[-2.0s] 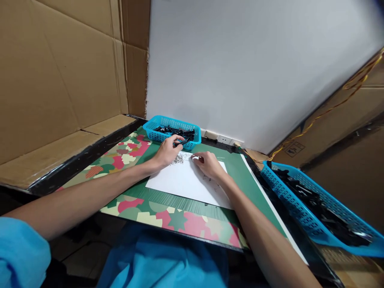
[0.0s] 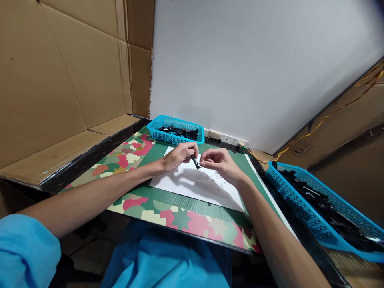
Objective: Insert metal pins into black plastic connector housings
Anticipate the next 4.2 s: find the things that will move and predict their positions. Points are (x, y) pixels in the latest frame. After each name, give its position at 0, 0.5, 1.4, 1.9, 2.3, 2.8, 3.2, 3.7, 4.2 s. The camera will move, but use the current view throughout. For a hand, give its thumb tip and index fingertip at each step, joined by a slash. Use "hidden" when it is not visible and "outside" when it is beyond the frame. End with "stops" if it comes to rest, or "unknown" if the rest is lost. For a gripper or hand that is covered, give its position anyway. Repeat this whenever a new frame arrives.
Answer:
black plastic connector housing: (195, 162) (193, 165) (193, 169) (192, 169) (192, 168) (191, 169) (192, 169) (197, 161) (195, 166)
left hand: (196, 151)/(195, 157) (196, 154)/(194, 161) (196, 159)/(195, 165) (196, 158)/(195, 164) (196, 157)/(196, 163) (196, 158)/(195, 164) (196, 158)/(196, 164) (199, 157)/(202, 159) (200, 169)/(201, 169)
right hand: (201, 164)/(202, 163) (199, 172)/(200, 171) (199, 177)/(198, 177) (197, 176)/(196, 177) (197, 176)/(197, 177) (197, 176)/(195, 178) (197, 177)/(197, 176) (211, 156)/(213, 159) (209, 153)/(209, 156)

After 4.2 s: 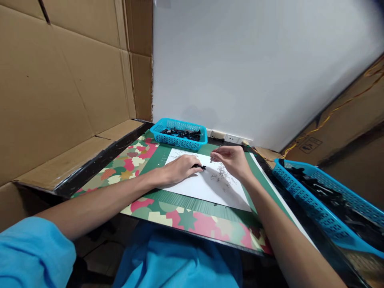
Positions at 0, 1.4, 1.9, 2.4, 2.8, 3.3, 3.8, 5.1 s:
black plastic connector housing: (199, 166) (200, 168) (200, 167) (321, 187) hidden hidden hidden hidden
left hand: (204, 169)/(205, 169) (203, 172)/(200, 175) (202, 171)/(206, 168) (330, 194)/(320, 192) outside/(377, 203) (232, 112)/(233, 115) (190, 130)/(185, 130) (204, 146)/(208, 149)
right hand: (212, 153)/(212, 156) (207, 156)/(213, 162) (208, 153)/(212, 158) (221, 149)/(220, 145) (219, 152)/(216, 146) (231, 154)/(227, 154) unknown

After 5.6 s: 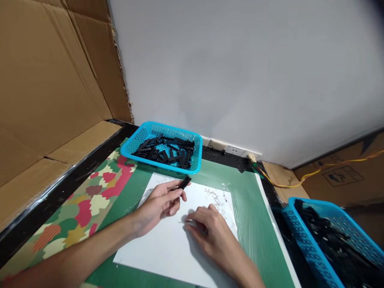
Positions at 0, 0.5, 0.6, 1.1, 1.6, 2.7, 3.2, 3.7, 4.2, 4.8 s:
black plastic connector housing: (183, 184) (180, 193) (182, 202) (188, 208) (182, 212) (184, 210) (188, 208) (189, 207) (189, 211) (194, 222)
left hand: (184, 189)/(188, 189) (184, 195)/(185, 201) (187, 200)/(188, 208) (193, 215)/(192, 216) (189, 211)/(185, 216) (180, 212)/(191, 202) (183, 214)/(197, 196) (184, 214)/(192, 195) (185, 210)/(205, 207) (197, 245)/(206, 205)
right hand: (192, 222)/(187, 227) (194, 220)/(191, 228) (200, 215)/(197, 220) (196, 213)/(194, 216) (197, 218)/(192, 220) (190, 226)/(184, 230) (194, 221)/(186, 224) (196, 220)/(186, 223) (193, 223)/(187, 224) (205, 223)/(195, 225)

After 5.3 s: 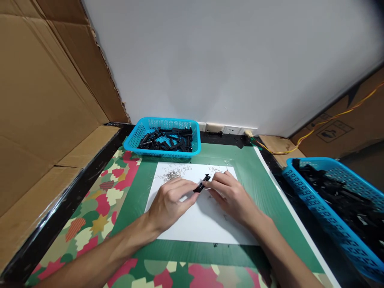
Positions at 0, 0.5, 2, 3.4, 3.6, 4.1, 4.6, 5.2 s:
black plastic connector housing: (202, 184) (202, 188) (193, 191) (168, 161) (171, 165) (189, 179) (186, 181) (190, 181)
left hand: (195, 193)/(199, 189) (195, 196)/(195, 199) (195, 195)/(189, 200) (174, 162)/(174, 160) (178, 167)/(178, 164) (193, 179)/(196, 186) (194, 181)/(197, 184) (194, 183)/(196, 187)
right hand: (210, 186)/(203, 186) (216, 179)/(207, 177) (201, 185)/(201, 197) (193, 170)/(194, 172) (194, 175)/(197, 176) (196, 177)/(198, 179) (195, 178)/(195, 181) (199, 177)/(196, 176)

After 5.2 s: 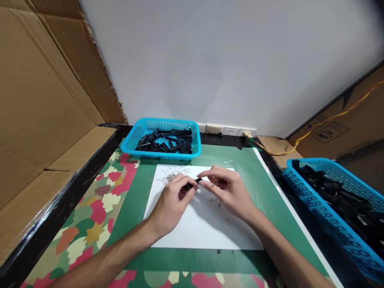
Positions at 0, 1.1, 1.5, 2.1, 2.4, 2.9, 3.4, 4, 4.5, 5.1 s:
black plastic connector housing: (191, 184) (192, 186) (195, 188) (197, 189) (196, 189) (196, 189) (196, 189) (198, 188) (198, 188) (201, 189)
left hand: (196, 187)/(198, 190) (198, 188)/(201, 192) (202, 194)/(199, 182) (205, 197)/(202, 189) (204, 197)/(202, 190) (203, 197)/(202, 189) (203, 199)/(203, 189) (202, 197)/(203, 190) (201, 195)/(201, 186) (201, 187)/(199, 167)
right hand: (202, 180)/(198, 179) (209, 184)/(207, 186) (209, 182)/(207, 185) (208, 181)/(206, 183) (207, 182)/(204, 184) (210, 171)/(206, 176) (206, 170)/(204, 177) (206, 170)/(203, 175) (206, 171)/(202, 177) (211, 190)/(206, 189)

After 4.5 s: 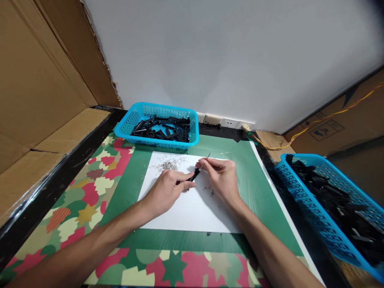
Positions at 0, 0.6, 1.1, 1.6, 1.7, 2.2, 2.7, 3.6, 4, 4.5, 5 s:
black plastic connector housing: (193, 176) (196, 177) (336, 175) hidden hidden hidden hidden hidden hidden hidden hidden
black plastic connector housing: hidden hidden hidden hidden hidden hidden (184, 156) (187, 171) (191, 176) (189, 175) (183, 178)
thin metal insertion rod: (206, 158) hidden hidden hidden hidden hidden hidden hidden hidden hidden (202, 170)
left hand: (196, 182)/(196, 174) (196, 174)/(196, 155) (170, 139)/(173, 137) (170, 125)/(169, 125) (173, 132)/(172, 130) (162, 120)/(161, 123) (181, 145)/(184, 143) (193, 169)/(192, 175) (199, 177)/(198, 184) (198, 176)/(197, 183) (199, 182)/(193, 184)
right hand: (202, 160)/(198, 166) (206, 178)/(202, 177) (326, 175)/(329, 177) unknown

